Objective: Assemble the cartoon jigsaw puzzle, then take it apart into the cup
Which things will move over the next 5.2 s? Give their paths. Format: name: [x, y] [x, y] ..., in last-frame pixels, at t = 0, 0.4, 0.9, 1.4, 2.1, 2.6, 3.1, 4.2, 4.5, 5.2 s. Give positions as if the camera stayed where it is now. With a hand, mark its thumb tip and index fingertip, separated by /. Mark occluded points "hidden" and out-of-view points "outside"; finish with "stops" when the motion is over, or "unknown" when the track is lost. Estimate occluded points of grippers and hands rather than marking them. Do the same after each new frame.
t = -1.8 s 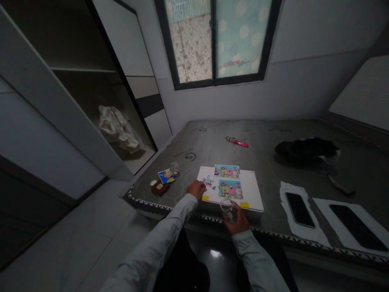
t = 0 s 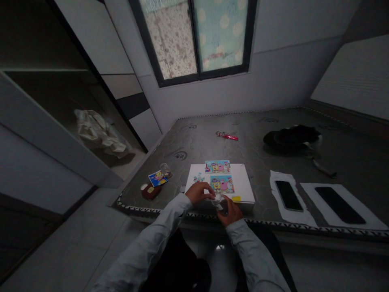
left hand: [216, 197]/[214, 196] [215, 200]/[217, 199] [213, 197]/[215, 196] [207, 189]/[207, 188] [202, 187]/[201, 182] [202, 192]/[202, 188] [217, 200]/[216, 198] [194, 181]/[193, 179] [210, 192]/[208, 190] [200, 175]/[198, 174]

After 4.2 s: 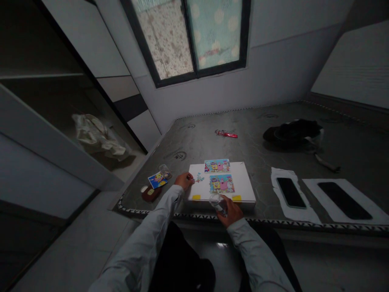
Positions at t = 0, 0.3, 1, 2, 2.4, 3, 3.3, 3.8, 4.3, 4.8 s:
left hand: [193, 182]/[193, 179] [209, 192]/[207, 191] [199, 175]/[197, 174] [198, 181]/[197, 177] [198, 185]/[198, 181] [198, 187]/[198, 183] [198, 188]/[198, 185] [217, 197]/[217, 195] [200, 182]/[198, 180] [202, 181]/[200, 178]

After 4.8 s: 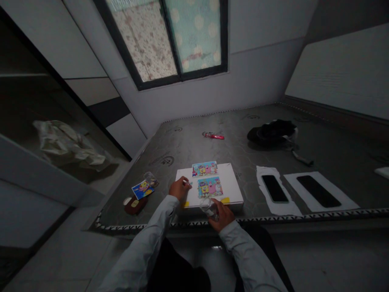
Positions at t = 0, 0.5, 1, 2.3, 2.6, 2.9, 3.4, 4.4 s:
left hand: [190, 186]/[188, 183] [191, 188]/[190, 186] [205, 208]/[205, 206] [202, 188]/[199, 182] [202, 188]/[200, 183] [200, 187]/[198, 185] [196, 185]/[198, 183] [200, 193]/[199, 186]

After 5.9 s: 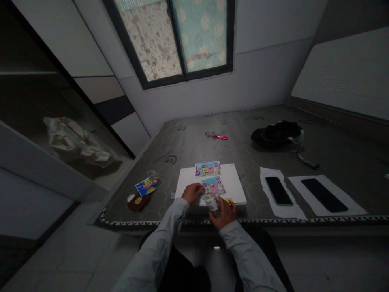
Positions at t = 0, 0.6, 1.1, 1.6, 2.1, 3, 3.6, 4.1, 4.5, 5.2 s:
left hand: [203, 192]/[204, 190] [193, 185]/[194, 184] [191, 187]/[194, 185] [189, 184]/[190, 184] [189, 184]/[189, 181] [187, 184]/[188, 177] [197, 191]/[198, 188] [203, 187]/[202, 184] [206, 189]/[202, 181] [203, 185]/[204, 183]

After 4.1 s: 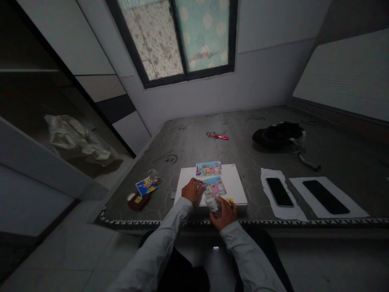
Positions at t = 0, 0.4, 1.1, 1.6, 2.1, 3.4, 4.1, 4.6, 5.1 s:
small chunk of blue puzzle pieces: hidden hidden hidden hidden hidden hidden hidden [197, 185] [189, 187]
left hand: [204, 187]/[202, 184] [207, 189]/[203, 181] [203, 185]/[204, 183] [208, 186]/[205, 184] [200, 183]/[201, 180] [202, 187]/[201, 186] [204, 185]/[204, 185] [199, 184]/[199, 183] [210, 194]/[208, 188]

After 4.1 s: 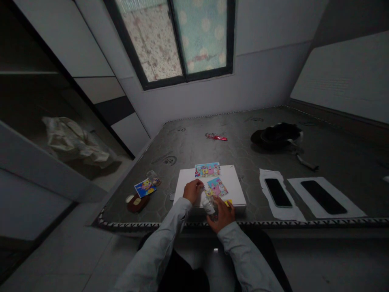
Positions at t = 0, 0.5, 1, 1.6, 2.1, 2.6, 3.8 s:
small chunk of blue puzzle pieces: hidden [196, 186] [188, 188] stops
left hand: [202, 186]/[203, 186] [198, 185]/[198, 185] [209, 195]/[207, 190] [208, 196]/[209, 191] [202, 188]/[202, 187] [197, 186]/[197, 186] [199, 191]/[199, 192]

